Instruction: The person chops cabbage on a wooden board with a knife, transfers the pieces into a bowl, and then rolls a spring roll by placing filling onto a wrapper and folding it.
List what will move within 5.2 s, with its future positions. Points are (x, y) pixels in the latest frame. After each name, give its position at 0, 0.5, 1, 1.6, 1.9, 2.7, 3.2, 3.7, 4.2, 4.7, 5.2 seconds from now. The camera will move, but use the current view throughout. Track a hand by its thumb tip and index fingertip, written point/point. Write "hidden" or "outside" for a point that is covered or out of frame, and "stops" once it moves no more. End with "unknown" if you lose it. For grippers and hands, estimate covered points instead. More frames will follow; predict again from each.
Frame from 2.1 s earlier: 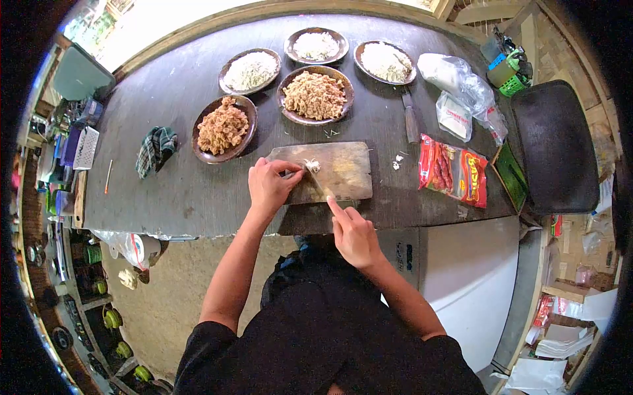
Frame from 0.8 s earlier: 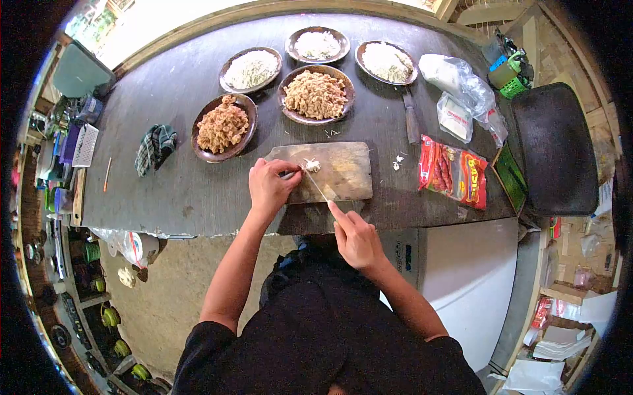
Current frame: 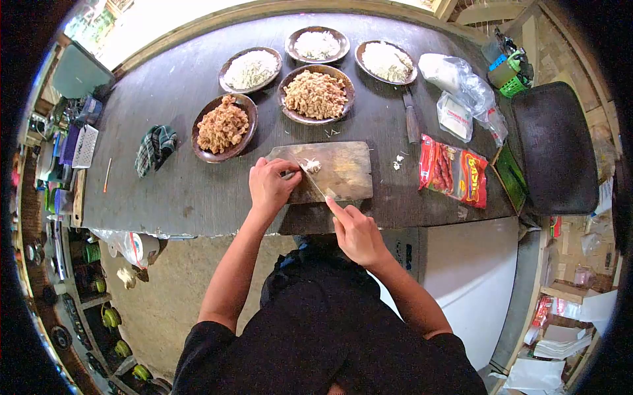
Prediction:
right hand: (335, 220)/(328, 196) (341, 206)/(329, 185) (342, 216)/(335, 195) (336, 222)/(330, 197) (335, 225)/(329, 200) (333, 222)/(327, 197) (335, 227)/(328, 201) (336, 226)/(330, 199) (332, 221)/(326, 196) stops

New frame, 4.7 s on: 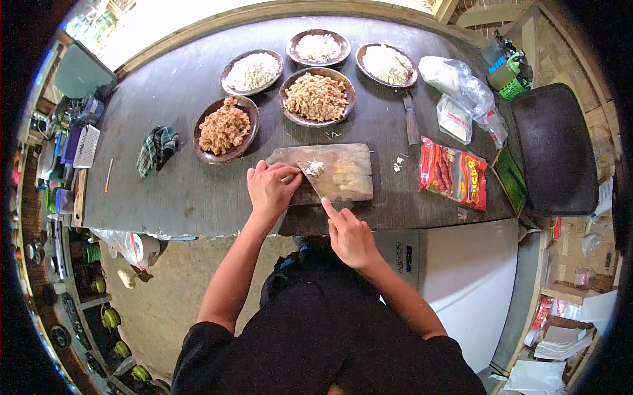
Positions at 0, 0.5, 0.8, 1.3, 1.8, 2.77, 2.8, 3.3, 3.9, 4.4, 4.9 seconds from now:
right hand: (331, 223)/(325, 198) (335, 222)/(329, 198) (333, 216)/(325, 193) (340, 212)/(331, 191) (338, 225)/(331, 200) (334, 221)/(328, 197) (334, 221)/(328, 197) (331, 221)/(326, 197) (329, 221)/(324, 196) (332, 224)/(326, 199) (331, 226)/(326, 200)

